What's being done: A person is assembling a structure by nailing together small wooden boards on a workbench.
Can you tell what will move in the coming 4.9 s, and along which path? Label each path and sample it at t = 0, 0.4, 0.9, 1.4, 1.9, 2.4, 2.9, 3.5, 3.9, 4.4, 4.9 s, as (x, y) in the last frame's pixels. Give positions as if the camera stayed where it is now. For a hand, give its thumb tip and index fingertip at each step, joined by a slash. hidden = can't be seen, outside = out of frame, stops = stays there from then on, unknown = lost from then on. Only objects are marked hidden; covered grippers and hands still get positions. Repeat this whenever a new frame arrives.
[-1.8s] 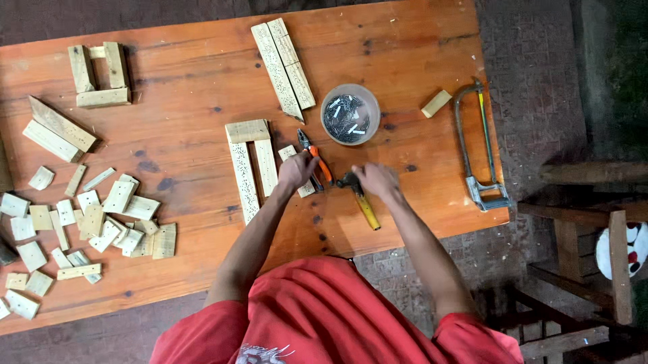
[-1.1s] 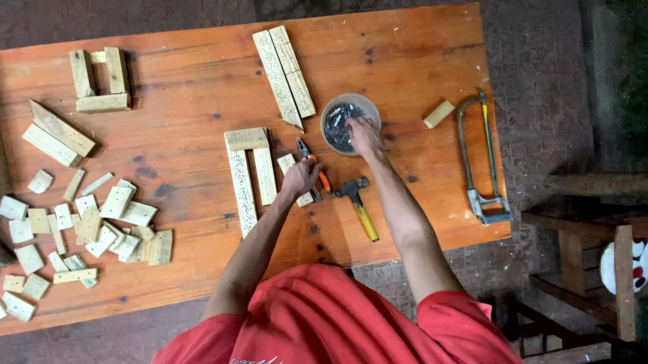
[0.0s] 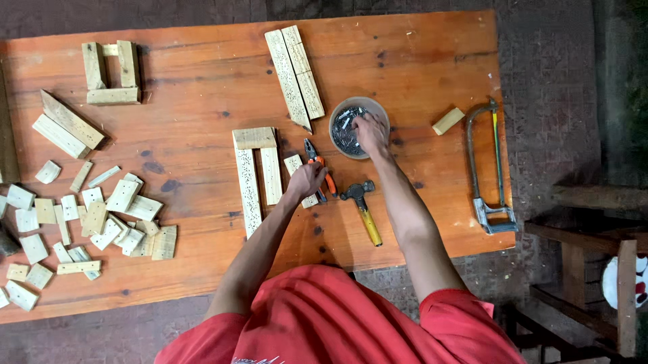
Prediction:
ball-peen hammer with yellow handle: (364, 210) (364, 210) (364, 210) (364, 210) (364, 210) (358, 211) (356, 206) (356, 206) (358, 207) (322, 199) (259, 162)
small metal nail: hidden hidden hidden (336, 148) (309, 165) (240, 144) (242, 138) stops
left hand: (326, 170)/(319, 175) (326, 170)/(319, 176) (326, 171)/(319, 177) (323, 158)/(324, 154) (308, 167)/(308, 160) (245, 145)/(245, 144) (242, 139)/(243, 137) stops
right hand: (356, 128)/(354, 127) (354, 131)/(354, 128) (354, 137)/(355, 137) (338, 148)/(337, 142) (313, 168)/(318, 158) (355, 206)/(372, 199) (352, 204)/(367, 197) (353, 203)/(366, 196) (353, 203)/(365, 195) (319, 196)/(332, 184) (266, 139)/(269, 150)

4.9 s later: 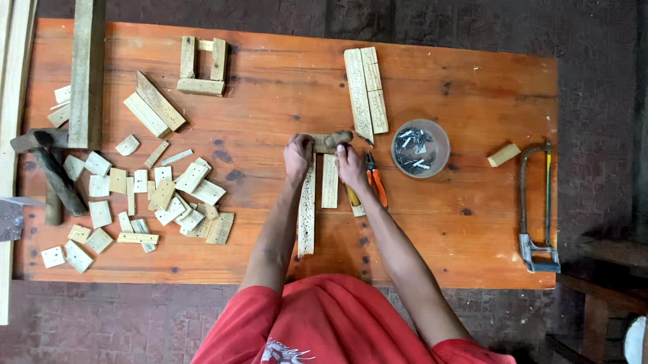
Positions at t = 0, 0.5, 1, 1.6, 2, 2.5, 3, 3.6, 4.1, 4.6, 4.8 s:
ball-peen hammer with yellow handle: (344, 164) (321, 150) (322, 148) (326, 152) (327, 153) (319, 145) (317, 145) (320, 149) (320, 148) (335, 163) (316, 151)
left hand: (312, 141)/(312, 139) (309, 141)/(309, 138) (309, 141)/(309, 138) (309, 141)/(309, 140) (309, 160)/(295, 152) (328, 180)/(296, 161) (329, 180)/(300, 157) (328, 181)/(301, 156) (328, 182)/(300, 157) (329, 182)/(304, 159) (328, 182)/(306, 158)
right hand: (340, 144)/(338, 155) (318, 138)/(324, 143) (319, 139)/(325, 147) (323, 142)/(328, 146) (322, 143)/(327, 147) (313, 135)/(322, 137) (313, 138)/(318, 141) (316, 141)/(322, 149) (317, 141)/(323, 147) (327, 156)/(334, 160) (310, 147)/(318, 147)

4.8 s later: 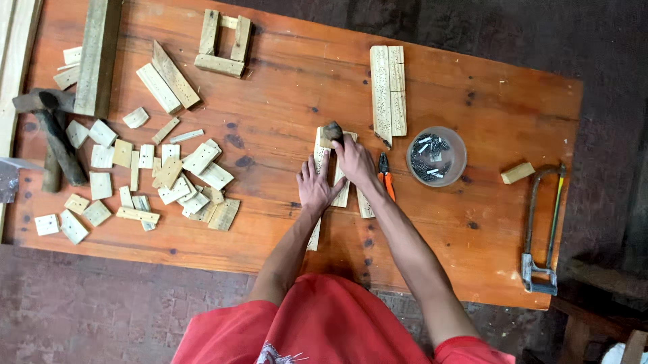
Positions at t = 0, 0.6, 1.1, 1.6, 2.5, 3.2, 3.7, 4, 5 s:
ball-peen hammer with yellow handle: (340, 148) (356, 150) (411, 214) (415, 220) stops
short rectangular wooden block: (214, 194) (214, 194) (214, 194) (214, 194) (214, 194) (214, 194) (206, 194) (204, 197) (226, 211)
left hand: (345, 180)/(326, 153) (346, 179)/(327, 151) (344, 179)/(329, 153) (340, 184)/(330, 162) (327, 200)/(314, 180) (240, 225)/(244, 223) (178, 222)/(174, 213) (164, 214)/(157, 204) (194, 212)/(191, 207)
right hand: (334, 143)/(341, 144) (348, 143)/(350, 150) (403, 210)/(417, 206) (407, 216)/(420, 214) (396, 226)/(404, 223) (267, 235)/(271, 231) (209, 212)/(213, 200) (190, 208)/(195, 191) (229, 230)/(235, 204)

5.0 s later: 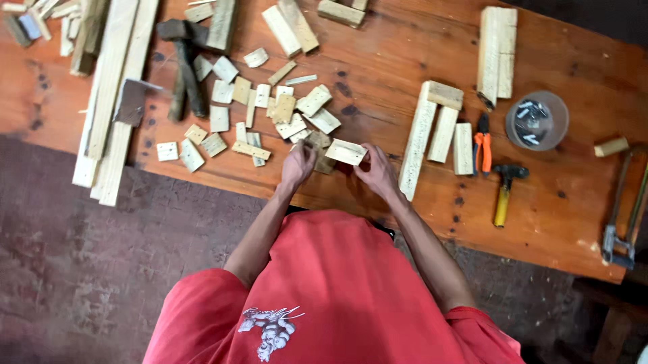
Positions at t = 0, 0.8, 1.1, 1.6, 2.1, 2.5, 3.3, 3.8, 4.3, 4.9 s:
short rectangular wooden block: (345, 153) (444, 139) (455, 124) (449, 114) (449, 113) (450, 113) (466, 117) (453, 123) (452, 114) (451, 111)
left hand: (317, 151)/(310, 147) (439, 148)/(434, 122) (445, 134)/(443, 110) (440, 125)/(438, 101) (442, 125)/(436, 101) (442, 122)/(440, 102) (464, 133)/(451, 135) (449, 133)/(443, 108) (437, 124)/(438, 101) (434, 121)/(433, 109)
right hand: (352, 169)/(361, 145) (457, 155)/(468, 133) (470, 140)/(481, 116) (462, 128)/(473, 107) (460, 126)/(476, 110) (459, 125)/(473, 112) (469, 117)/(478, 102) (465, 118)/(467, 104) (459, 129)/(469, 116) (460, 125)/(469, 113)

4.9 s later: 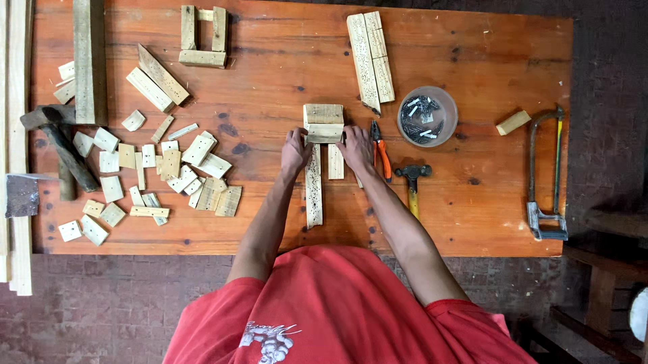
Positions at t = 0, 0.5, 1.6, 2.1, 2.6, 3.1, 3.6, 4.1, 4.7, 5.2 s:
short speckled wooden slat: (360, 171) hidden hidden hidden (371, 179) (365, 179) stops
small metal nail: hidden hidden hidden hidden hidden hidden hidden hidden (413, 123) (396, 144)
left hand: (312, 145)/(307, 134) (326, 160)/(302, 139) (325, 152)/(306, 133) (319, 148)/(310, 129) (312, 148)/(302, 127) (361, 143)/(357, 138) (403, 132)/(400, 130) (385, 130)/(383, 131) (400, 131)/(399, 129) (397, 146)/(399, 140)
right hand: (337, 144)/(344, 131) (330, 154)/(349, 133) (335, 158)/(350, 149) (340, 148)/(345, 136) (337, 147)/(348, 138) (389, 147)/(397, 144) (412, 124)/(413, 121) (412, 120)/(413, 121) (413, 126)/(412, 120) (394, 145)/(394, 138)

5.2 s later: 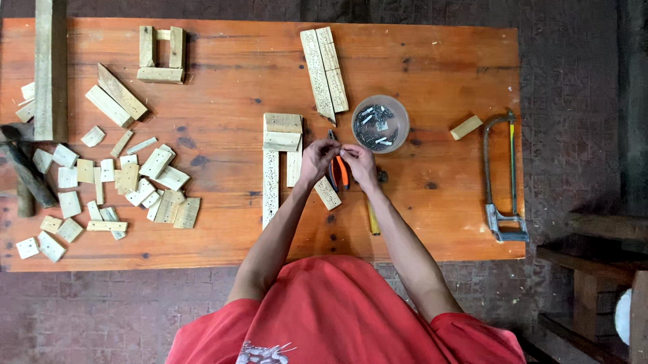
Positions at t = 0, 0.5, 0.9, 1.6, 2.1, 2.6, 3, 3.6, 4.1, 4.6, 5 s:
ball-peen hammer with yellow handle: (372, 201) (372, 201) (370, 191) (369, 186) (339, 172) (312, 154) (304, 148) (303, 150) (313, 163) (293, 150) (295, 149)
small metal nail: (339, 148) (296, 144) (285, 140) (285, 138) (285, 139) (285, 139) (285, 139) (284, 141) hidden hidden hidden
left hand: (338, 149)/(339, 144) (299, 149)/(299, 146) (287, 141)/(285, 138) (285, 140)/(285, 137) (286, 141)/(286, 138) (288, 140)/(287, 138) (288, 141)/(287, 139) (287, 142)/(286, 140) (287, 155)/(274, 135) (292, 161)/(275, 136) (293, 162)/(277, 136)
right hand: (339, 150)/(338, 143) (354, 169)/(358, 167) (358, 190)/(375, 185) (362, 182)/(371, 179) (335, 158)/(335, 164) (304, 137)/(301, 146) (295, 136)/(298, 146) (294, 139)/(298, 145) (305, 144)/(304, 154) (287, 131)/(290, 143) (289, 130)/(290, 142)

